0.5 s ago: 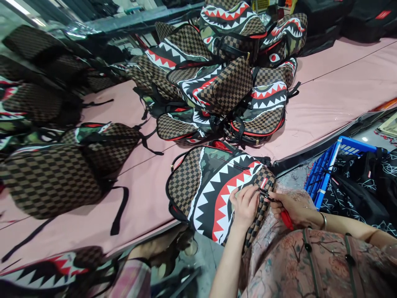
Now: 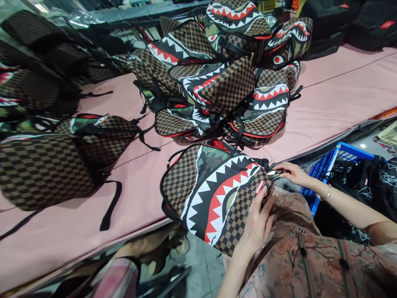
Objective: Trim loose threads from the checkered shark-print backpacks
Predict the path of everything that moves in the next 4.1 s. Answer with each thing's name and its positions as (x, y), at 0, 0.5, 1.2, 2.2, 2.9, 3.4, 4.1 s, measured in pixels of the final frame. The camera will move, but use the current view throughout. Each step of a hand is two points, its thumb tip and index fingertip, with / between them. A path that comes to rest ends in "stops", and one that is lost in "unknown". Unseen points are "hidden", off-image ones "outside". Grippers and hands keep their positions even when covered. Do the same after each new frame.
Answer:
red-handled thread snips: (279, 172) (275, 175) (269, 176) (269, 167) (267, 163) stops
left hand: (270, 216)/(275, 199) (256, 223)/(260, 215) (250, 223)/(254, 216) (262, 223)/(266, 213) (260, 220)/(265, 217) stops
right hand: (279, 175)/(274, 170) (271, 174)/(267, 175) (268, 176)/(264, 177) (268, 172)/(267, 170) stops

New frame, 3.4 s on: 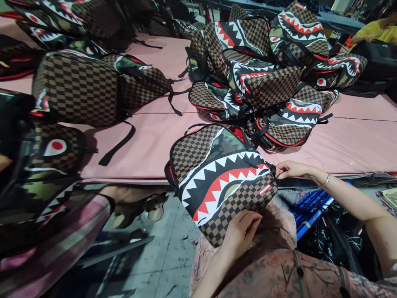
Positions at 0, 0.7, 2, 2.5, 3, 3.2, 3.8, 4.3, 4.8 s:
red-handled thread snips: (280, 171) (281, 171) (277, 175) (271, 183) (270, 183) (270, 183) (268, 165) (236, 140) (232, 139)
left hand: (257, 221)/(262, 219) (258, 222)/(263, 221) (255, 221)/(260, 220) (266, 206)/(270, 198) (260, 205)/(263, 205) (254, 207)/(258, 208) (200, 219)/(189, 204) (202, 218)/(186, 211) (202, 218)/(186, 211)
right hand: (278, 180)/(278, 178) (279, 180)/(279, 178) (275, 183)/(275, 181) (271, 186)/(271, 184) (270, 186)/(270, 184) (270, 187)/(270, 186) (269, 163)/(268, 163) (235, 141)/(235, 140) (232, 140)/(231, 139)

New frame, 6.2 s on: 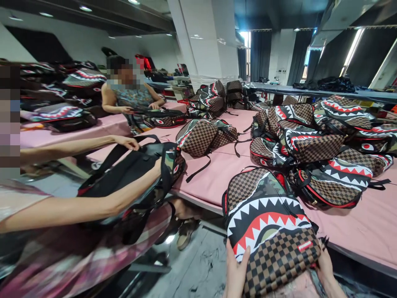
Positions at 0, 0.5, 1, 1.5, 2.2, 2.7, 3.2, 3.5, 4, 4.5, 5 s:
checkered shark-print backpack: hidden (274, 216) (270, 226) (273, 223) (278, 220) (279, 221) stops
red-handled thread snips: hidden (284, 223) (280, 249) (272, 253) (272, 234) (264, 254) (264, 244) (267, 235) (262, 247) (263, 244) (262, 242)

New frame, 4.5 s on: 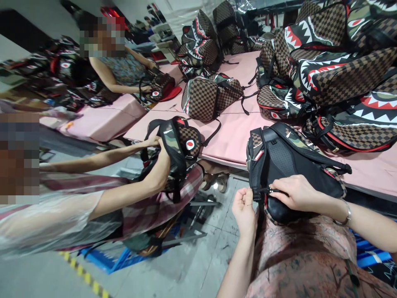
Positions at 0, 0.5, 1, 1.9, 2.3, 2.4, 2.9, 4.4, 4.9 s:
red-handled thread snips: (274, 191) (273, 190) (267, 170) (263, 180) (262, 181) (262, 181) (261, 181) (263, 176) (266, 183)
left hand: (250, 189)/(251, 193) (248, 189)/(250, 195) (268, 190)/(246, 178) (248, 190)/(252, 186) (250, 190)/(253, 187) (250, 189)/(254, 187) (250, 189)/(255, 186) (255, 192)/(253, 188) (256, 189)/(253, 184)
right hand: (272, 194)/(273, 192) (268, 192)/(269, 189) (253, 169)/(260, 171) (263, 181)/(261, 180) (262, 181)/(260, 182) (261, 181)/(259, 182) (260, 181)/(259, 181) (245, 173)/(255, 176) (261, 184)/(258, 179)

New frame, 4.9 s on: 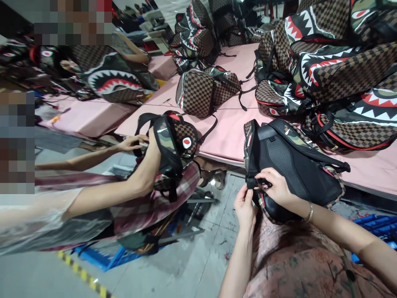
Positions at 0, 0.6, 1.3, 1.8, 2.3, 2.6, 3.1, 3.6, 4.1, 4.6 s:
red-handled thread snips: (265, 183) (266, 192) (270, 187) (272, 183) (273, 181) (273, 181) (288, 177) (279, 178) (268, 193) (281, 192)
left hand: (254, 189)/(251, 183) (255, 189)/(254, 184) (257, 185)/(255, 182) (257, 186)/(257, 182) (258, 186)/(259, 182) (259, 185)/(261, 182) (261, 186)/(262, 183) (261, 185)/(262, 182) (264, 190)/(259, 181) (264, 188)/(262, 181)
right hand: (260, 183)/(257, 178) (263, 189)/(256, 189) (267, 187)/(264, 182) (272, 182)/(270, 183) (271, 182)/(269, 182) (273, 181)/(271, 180) (273, 183)/(271, 179) (273, 181)/(272, 178) (267, 184)/(261, 183) (262, 179)/(271, 184)

